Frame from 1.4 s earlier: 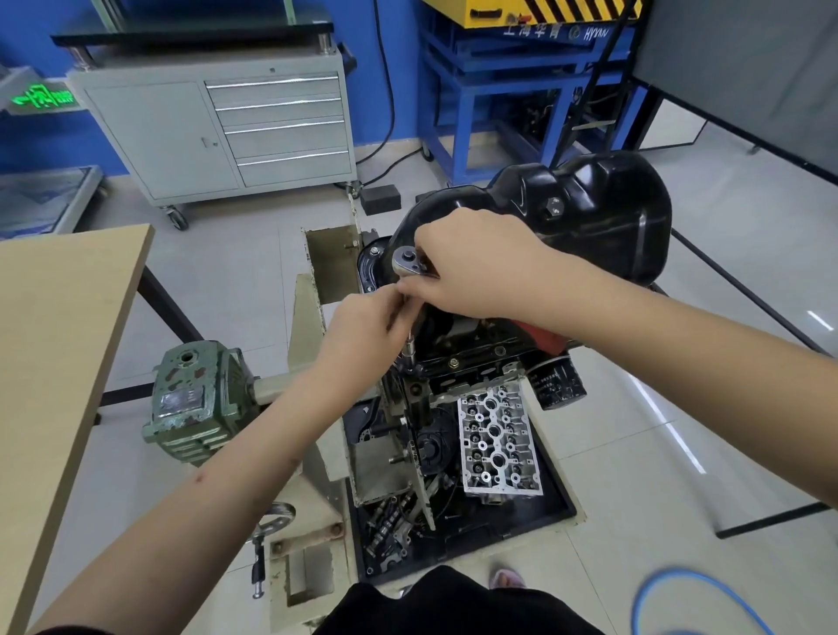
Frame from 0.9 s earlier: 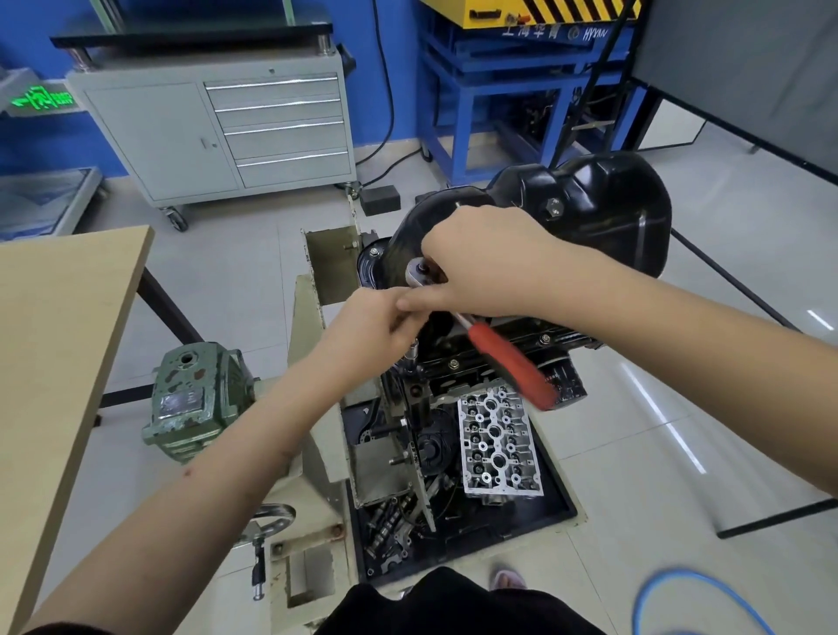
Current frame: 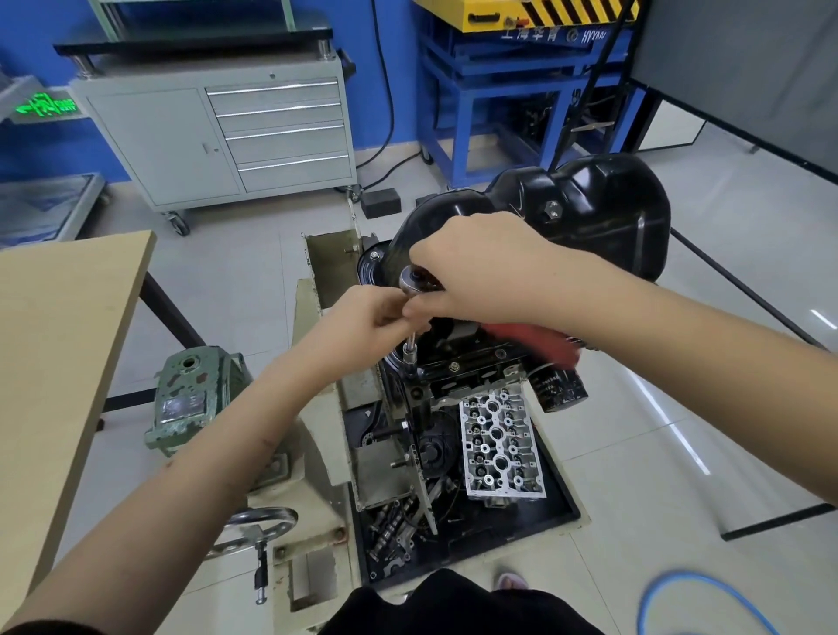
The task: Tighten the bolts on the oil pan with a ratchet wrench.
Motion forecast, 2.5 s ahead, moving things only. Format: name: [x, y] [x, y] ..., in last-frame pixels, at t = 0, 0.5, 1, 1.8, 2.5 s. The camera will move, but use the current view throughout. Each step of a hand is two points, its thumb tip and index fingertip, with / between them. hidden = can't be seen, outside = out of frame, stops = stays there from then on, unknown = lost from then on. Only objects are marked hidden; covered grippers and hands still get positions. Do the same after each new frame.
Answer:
red-handled ratchet wrench: [492, 323] [429, 277] [445, 248] [501, 318] [429, 285]
right hand: [399, 298]/[440, 279] [413, 299]/[415, 284] [421, 299]/[402, 283] [392, 286]/[440, 279] [406, 321]/[408, 302]

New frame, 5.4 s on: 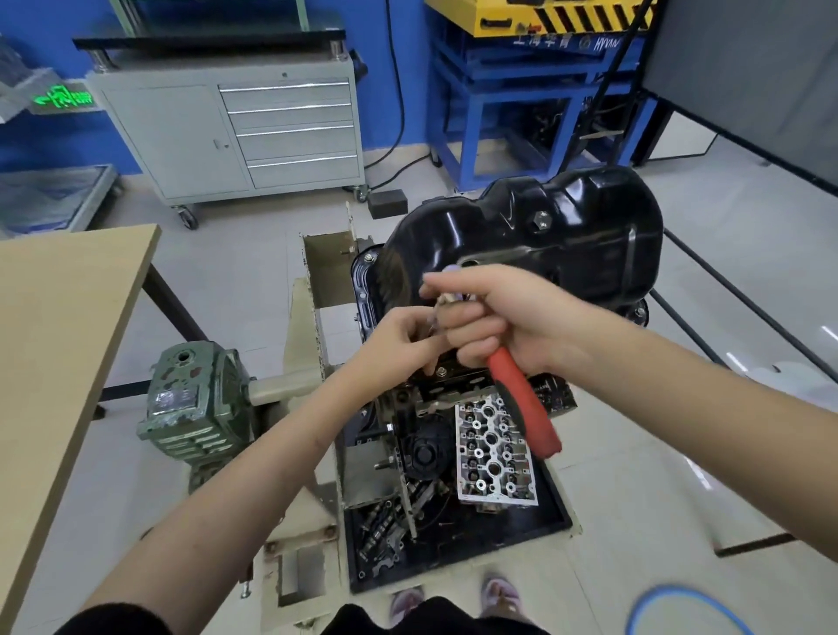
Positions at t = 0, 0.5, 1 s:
red-handled ratchet wrench: [504, 367] [513, 327] [552, 313]
chrome socket extension bar: [433, 323] [412, 308] [387, 298]
left hand: [451, 326]/[447, 344] [433, 311]/[394, 348] [402, 304]/[379, 351]
right hand: [419, 274]/[443, 283] [444, 243]/[407, 261] [493, 223]/[452, 211]

